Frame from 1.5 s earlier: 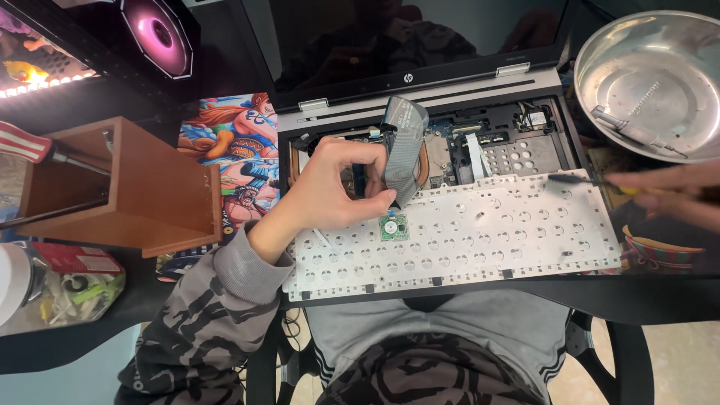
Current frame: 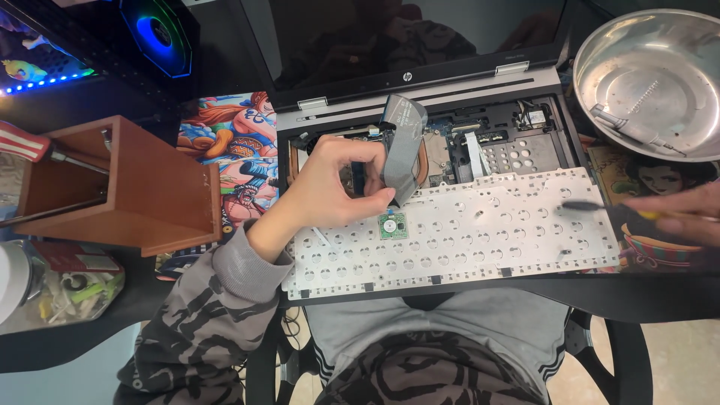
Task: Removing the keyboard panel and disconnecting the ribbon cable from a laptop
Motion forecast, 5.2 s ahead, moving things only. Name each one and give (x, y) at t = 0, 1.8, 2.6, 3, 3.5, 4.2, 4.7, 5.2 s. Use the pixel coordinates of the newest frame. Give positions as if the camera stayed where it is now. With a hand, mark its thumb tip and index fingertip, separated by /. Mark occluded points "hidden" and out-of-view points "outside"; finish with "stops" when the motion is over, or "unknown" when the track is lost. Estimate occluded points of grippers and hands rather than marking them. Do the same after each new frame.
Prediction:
yellow and black toothbrush: (646, 214) (628, 231) (591, 246) (563, 269) (524, 284) (482, 283) (516, 265) (530, 267)
right hand: (658, 220)/(626, 197) (636, 243)/(612, 221) (610, 263)/(565, 237) (582, 281)/(540, 250) (537, 302)/(512, 266) (490, 311)/(465, 267) (522, 275)/(507, 242) (537, 277)/(522, 237)

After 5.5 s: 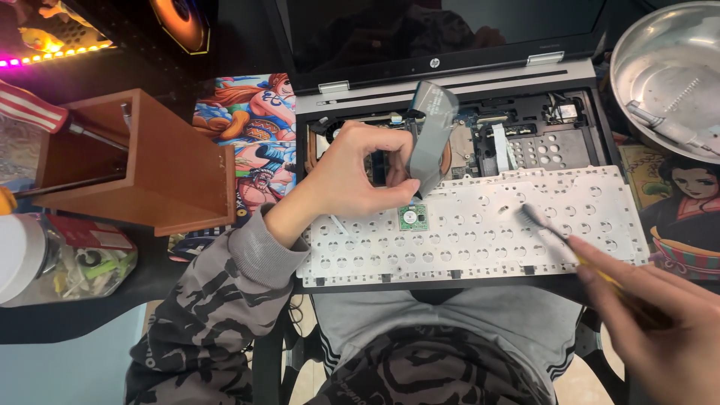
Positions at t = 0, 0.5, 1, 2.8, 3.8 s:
yellow and black toothbrush: (583, 261) (567, 265) (519, 266) outside outside
left hand: (416, 184)/(393, 184) (416, 184)/(388, 182) (417, 184)/(389, 184) (402, 293)/(407, 210) (386, 290)/(387, 178)
right hand: (588, 271)/(582, 232) (567, 277)/(555, 238) (528, 281)/(504, 239) outside (665, 177)/(676, 118)

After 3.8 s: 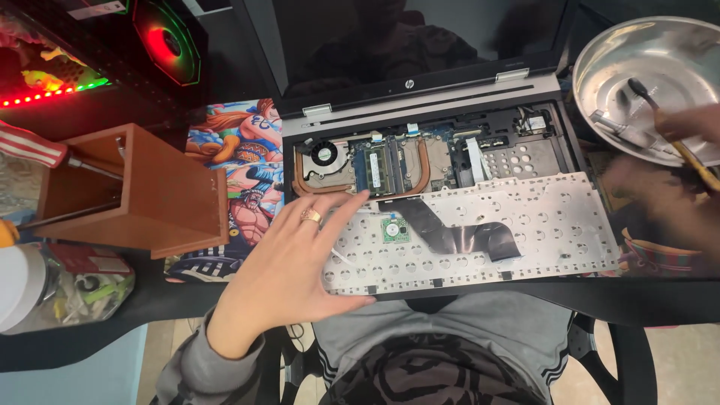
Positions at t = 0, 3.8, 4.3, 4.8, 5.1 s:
silver laptop keyboard panel with black ribbon cable: (453, 234) outside outside (705, 86) (705, 85)
yellow and black toothbrush: (677, 141) (659, 134) (701, 73) (620, 54) (618, 54)
left hand: (371, 302)/(365, 194) outside outside (648, 47)/(642, 29) (641, 47)/(645, 35)

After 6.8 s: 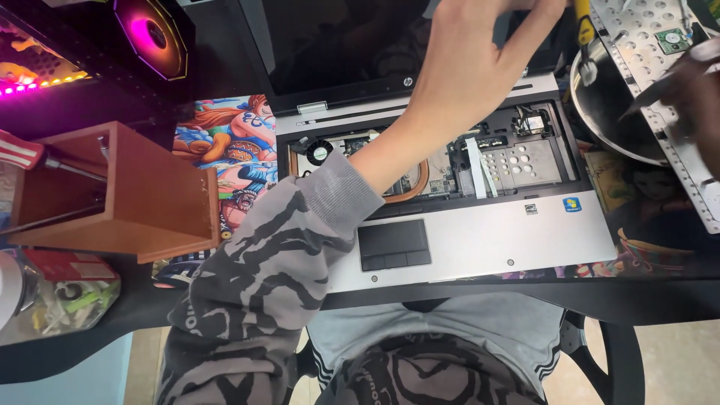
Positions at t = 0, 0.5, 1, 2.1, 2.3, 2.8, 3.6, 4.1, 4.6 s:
yellow and black toothbrush: (583, 16) (583, 23) hidden (459, 47) (541, 114) (614, 75) (608, 84) (576, 132) (535, 165)
gray pen-style screwdriver: (664, 90) (666, 112) (645, 113) (609, 131) stops
right hand: (670, 75)/(683, 67) (679, 107)/(672, 104) (696, 118)/(653, 109) (618, 137)/(612, 112) (535, 151)/(555, 143) (653, 103)/(624, 85) (612, 95)/(605, 58) (577, 145)/(558, 125) (541, 172)/(522, 151)

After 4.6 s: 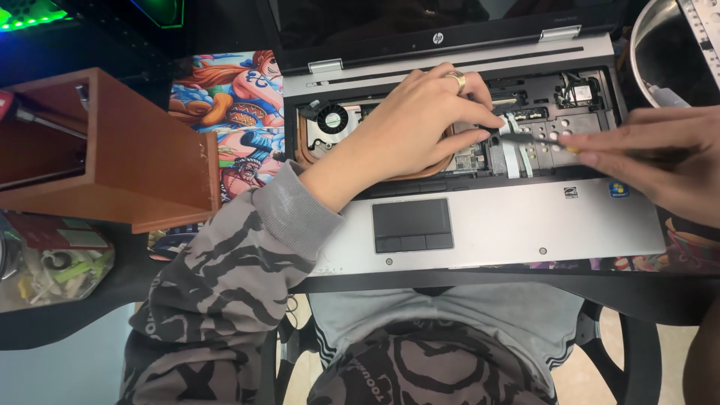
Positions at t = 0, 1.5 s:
left hand: (486, 138)/(497, 129) (503, 128)/(515, 119)
right hand: (583, 155)/(563, 130) (592, 183)/(554, 159)

